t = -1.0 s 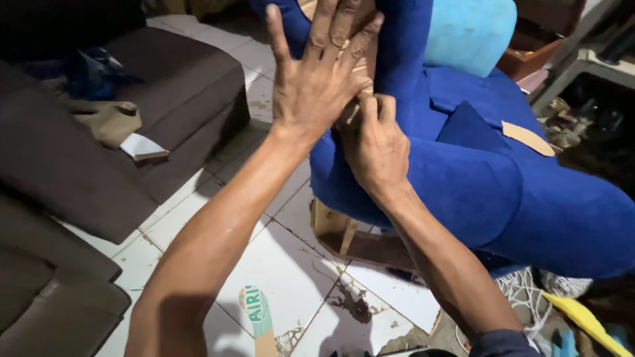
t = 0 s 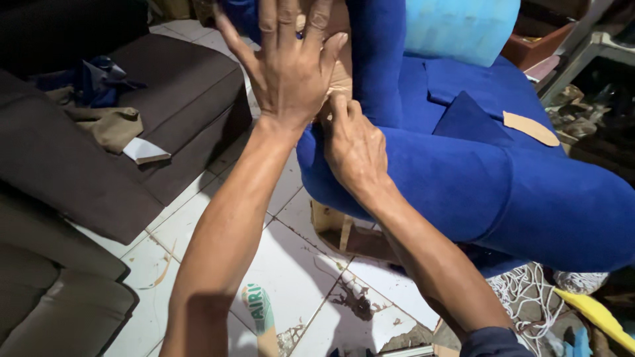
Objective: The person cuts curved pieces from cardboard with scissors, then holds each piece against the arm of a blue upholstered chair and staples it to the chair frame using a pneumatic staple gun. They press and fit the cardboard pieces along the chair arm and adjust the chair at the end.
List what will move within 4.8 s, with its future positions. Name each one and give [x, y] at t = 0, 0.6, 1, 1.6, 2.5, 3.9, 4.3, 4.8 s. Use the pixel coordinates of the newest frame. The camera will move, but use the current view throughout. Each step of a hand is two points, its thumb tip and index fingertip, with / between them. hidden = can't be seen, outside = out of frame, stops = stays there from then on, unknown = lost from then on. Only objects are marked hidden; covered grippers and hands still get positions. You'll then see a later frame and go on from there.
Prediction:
pneumatic staple gun: hidden hidden hidden hidden [413, 356] [413, 356] outside [416, 107]
long curved cardboard piece: [339, 52] [331, 9] [332, 6] [342, 11] [338, 70] [334, 71] [338, 51] [336, 16]
left hand: [342, 36]/outside [335, 12]/outside [335, 4]/outside [351, 35]/outside [335, 77]/[318, 18] [319, 75]/[308, 28] [328, 73]/[316, 19] [342, 64]/[326, 12]
right hand: [330, 122]/[334, 101] [333, 119]/[342, 104] [335, 117]/[345, 99] [332, 127]/[338, 111] [314, 158]/[330, 123] outside/[367, 336] [391, 350]/[382, 313] [444, 131]/[430, 77]

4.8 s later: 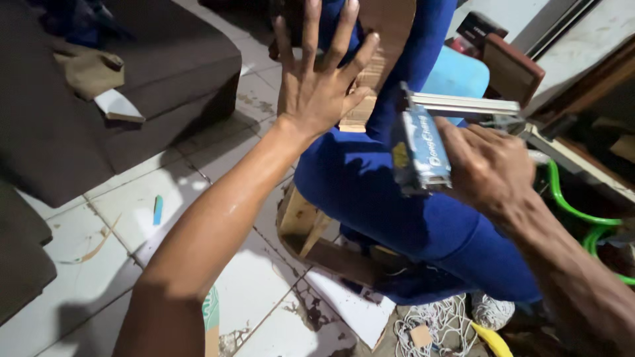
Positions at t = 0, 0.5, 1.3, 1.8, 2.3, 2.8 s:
blue upholstered armchair: [407, 193] [407, 193] [407, 193] [453, 167] [397, 155] [385, 141]
pneumatic staple gun: [435, 139] [405, 118] [516, 345] hidden hidden hidden
long curved cardboard piece: [379, 45] [387, 50] [373, 59] stops
left hand: [363, 86]/[372, 39] [360, 86]/[372, 39] [283, 177]/[271, 147] [356, 208]/[360, 177] [314, 169]/[325, 143] [292, 271]/[291, 237]
right hand: [436, 166]/[439, 119] [408, 142]/[418, 107] [512, 302]/[550, 285] [523, 304]/[526, 280] [489, 224]/[447, 215] [453, 170]/[462, 154]

